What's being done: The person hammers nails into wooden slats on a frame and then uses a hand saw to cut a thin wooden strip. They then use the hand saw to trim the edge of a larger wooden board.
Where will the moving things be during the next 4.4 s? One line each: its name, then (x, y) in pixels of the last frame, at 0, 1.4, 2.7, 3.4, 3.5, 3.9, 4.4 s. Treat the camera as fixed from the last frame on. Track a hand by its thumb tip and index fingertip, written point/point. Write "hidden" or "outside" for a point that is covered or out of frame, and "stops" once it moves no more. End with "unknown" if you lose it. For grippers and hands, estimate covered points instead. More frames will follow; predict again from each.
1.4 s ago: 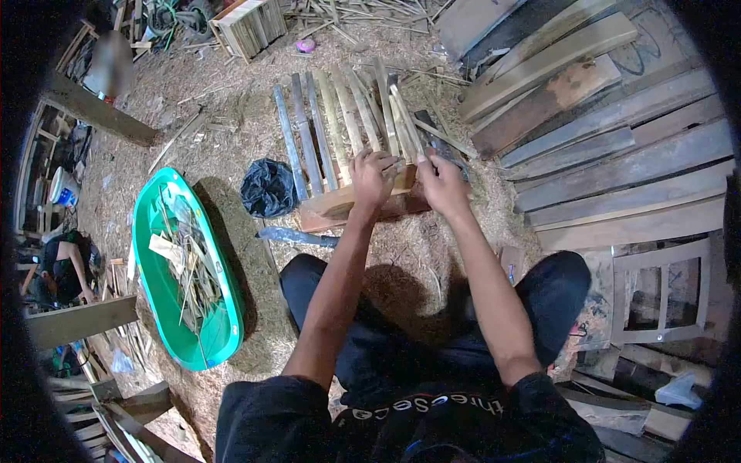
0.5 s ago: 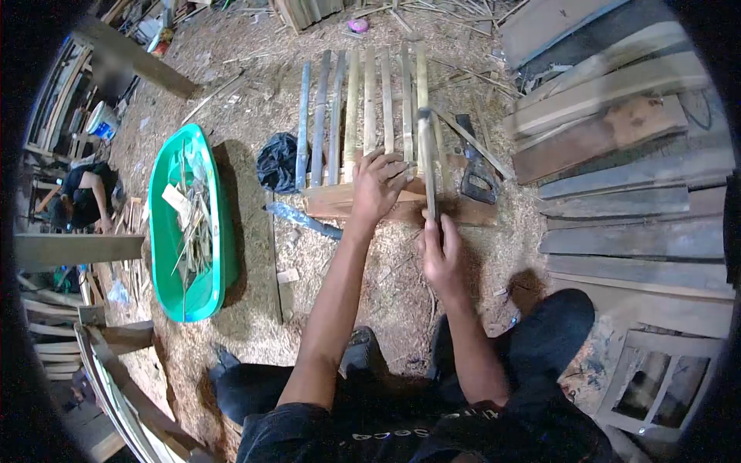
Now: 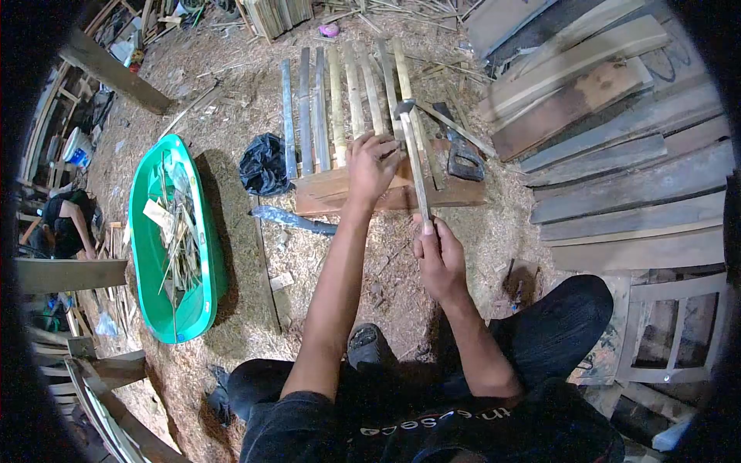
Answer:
wooden-handled hammer: (416, 162) (438, 163) (432, 163) (438, 168) (443, 168) (446, 172) (440, 173)
left hand: (400, 155)/(397, 143) (400, 156)/(396, 137) (401, 157)/(396, 135) (404, 140)/(388, 117) (390, 123)/(381, 113) (389, 107)/(376, 107) (405, 115)/(388, 116)
right hand: (424, 226)/(414, 220) (444, 225)/(431, 221) stops

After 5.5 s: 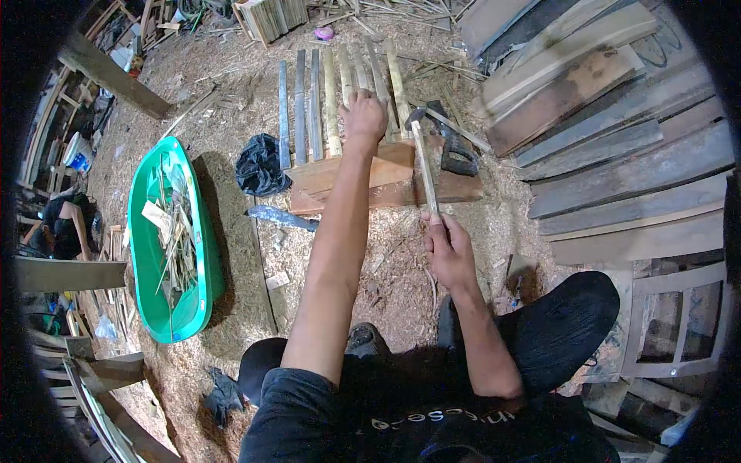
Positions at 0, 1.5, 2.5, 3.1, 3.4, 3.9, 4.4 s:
wooden-handled hammer: (425, 168) (413, 159) (395, 54) (392, 56) (397, 58) stops
right hand: (433, 219)/(423, 224) (424, 210)/(422, 223) (393, 90)/(406, 86) (384, 97)/(396, 89) (381, 95)/(394, 89) stops

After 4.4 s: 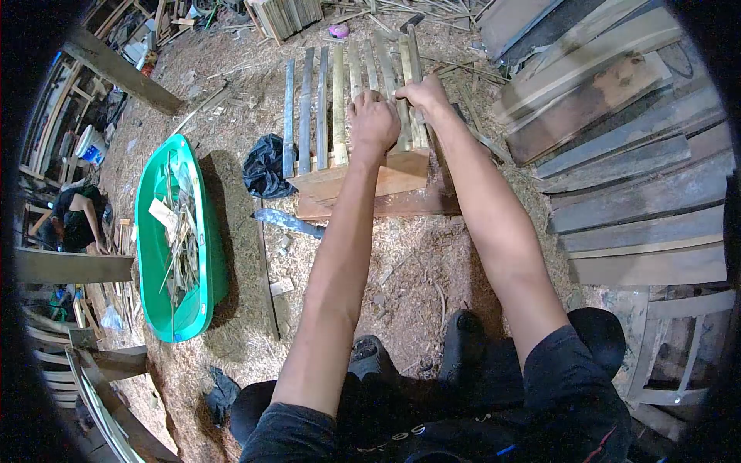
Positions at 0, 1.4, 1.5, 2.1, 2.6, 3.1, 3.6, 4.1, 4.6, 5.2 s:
wooden-handled hammer: (415, 59) (418, 58) (419, 58) (432, 117) (440, 164) (447, 161) (450, 176) (450, 172) (439, 177) (430, 180)
left hand: (392, 101)/(382, 102) (389, 102)/(379, 101) (391, 103)/(381, 103) (392, 101)/(384, 102) (394, 105)/(384, 109) (393, 106)/(382, 109) (392, 105)/(385, 107) (392, 116)/(392, 100) (396, 157)/(397, 137) (400, 154)/(398, 138)
right hand: (392, 94)/(403, 91) (395, 95)/(407, 92) (396, 94)/(407, 92) (440, 167)/(444, 163) (450, 229)/(456, 235) (455, 227)/(462, 236) (449, 229)/(453, 245) (447, 221)/(454, 237) (442, 229)/(449, 238) (440, 235)/(450, 243)

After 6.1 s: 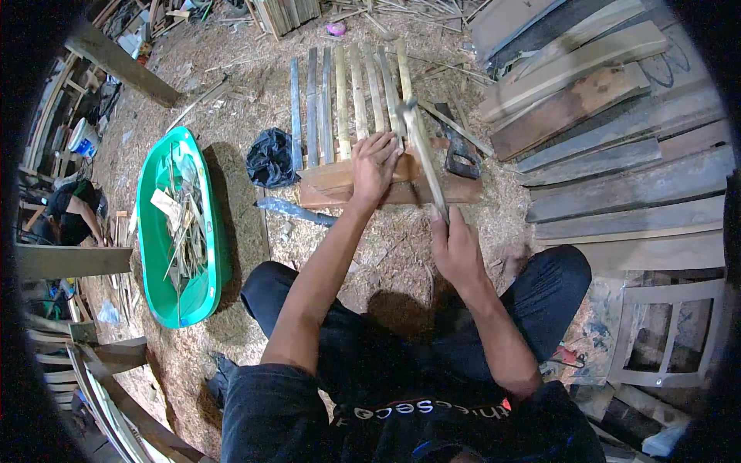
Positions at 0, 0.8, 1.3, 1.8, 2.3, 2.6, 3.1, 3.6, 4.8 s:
wooden-handled hammer: (426, 161) (421, 163) (425, 146) (425, 143) (421, 171) (420, 163) (453, 126) (422, 166) (458, 111)
left hand: (399, 153)/(395, 142) (397, 151)/(394, 141) (398, 154)/(395, 143) (383, 152)/(382, 135) (332, 144)/(287, 136) stops
right hand: (436, 216)/(444, 218) (439, 206)/(446, 210) (436, 210)/(443, 210) (440, 204)/(445, 208) (440, 210)/(447, 211) (437, 208)/(443, 214) (457, 193)/(458, 200) (443, 212)/(448, 215) (452, 186)/(448, 188)

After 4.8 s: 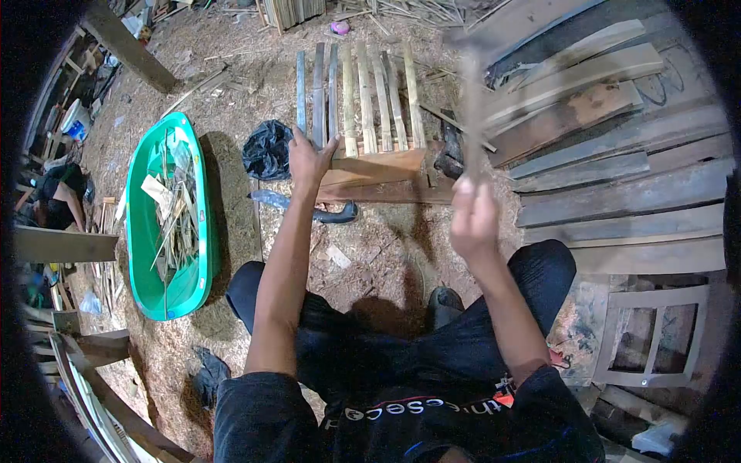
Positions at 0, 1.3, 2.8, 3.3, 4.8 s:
wooden-handled hammer: (472, 113) (426, 187) (430, 99) (387, 117) (441, 110)
slatted wooden frame: (358, 112) (359, 112) (364, 137) (368, 131) (369, 114)
left hand: (340, 141)/(291, 130) (339, 142)/(293, 130) (344, 150)/(276, 133) (346, 145)/(279, 128) (345, 159)/(287, 142)
right hand: (463, 183)/(457, 185) (444, 228)/(451, 226) (439, 150)/(443, 139) (410, 154)/(419, 151) (429, 140)/(425, 142)

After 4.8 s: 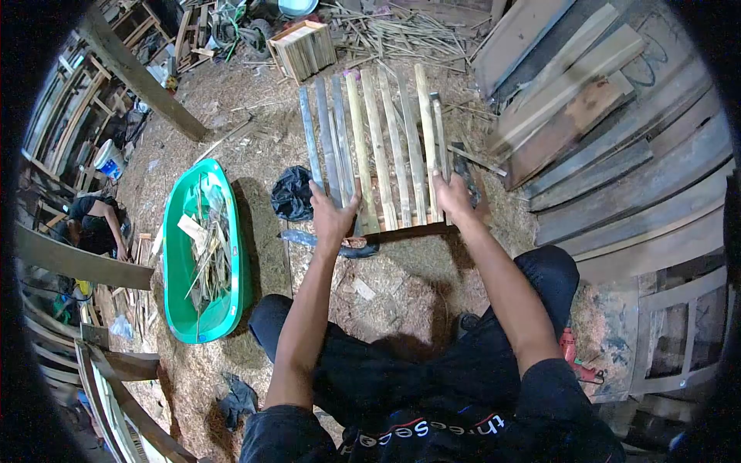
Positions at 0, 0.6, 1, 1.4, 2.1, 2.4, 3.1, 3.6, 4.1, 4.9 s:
wooden-handled hammer: (441, 141) (440, 140) (445, 140) (446, 142) (460, 155) (457, 162) (455, 187) (449, 189) (441, 190) (409, 167)
slatted wooden frame: (375, 153) (370, 159) (367, 159) (366, 159) (370, 158) (370, 161) (369, 168) (361, 204) (323, 176) (337, 156)
left hand: (357, 194)/(307, 183) (334, 194)/(333, 201) (339, 195)/(334, 205) (340, 197)/(335, 202) (321, 200)/(330, 203) (309, 198)/(325, 197) (306, 217)/(337, 220) (337, 234)/(344, 232) (342, 219)/(338, 217) (324, 191)/(325, 198)
right hand: (433, 171)/(431, 173) (429, 169)/(428, 174) (432, 168)/(429, 174) (430, 171)/(432, 169) (445, 175)/(445, 175) (444, 181)/(442, 181) (445, 207)/(441, 207) (438, 205)/(432, 206) (416, 209)/(419, 199) (389, 183)/(395, 184)

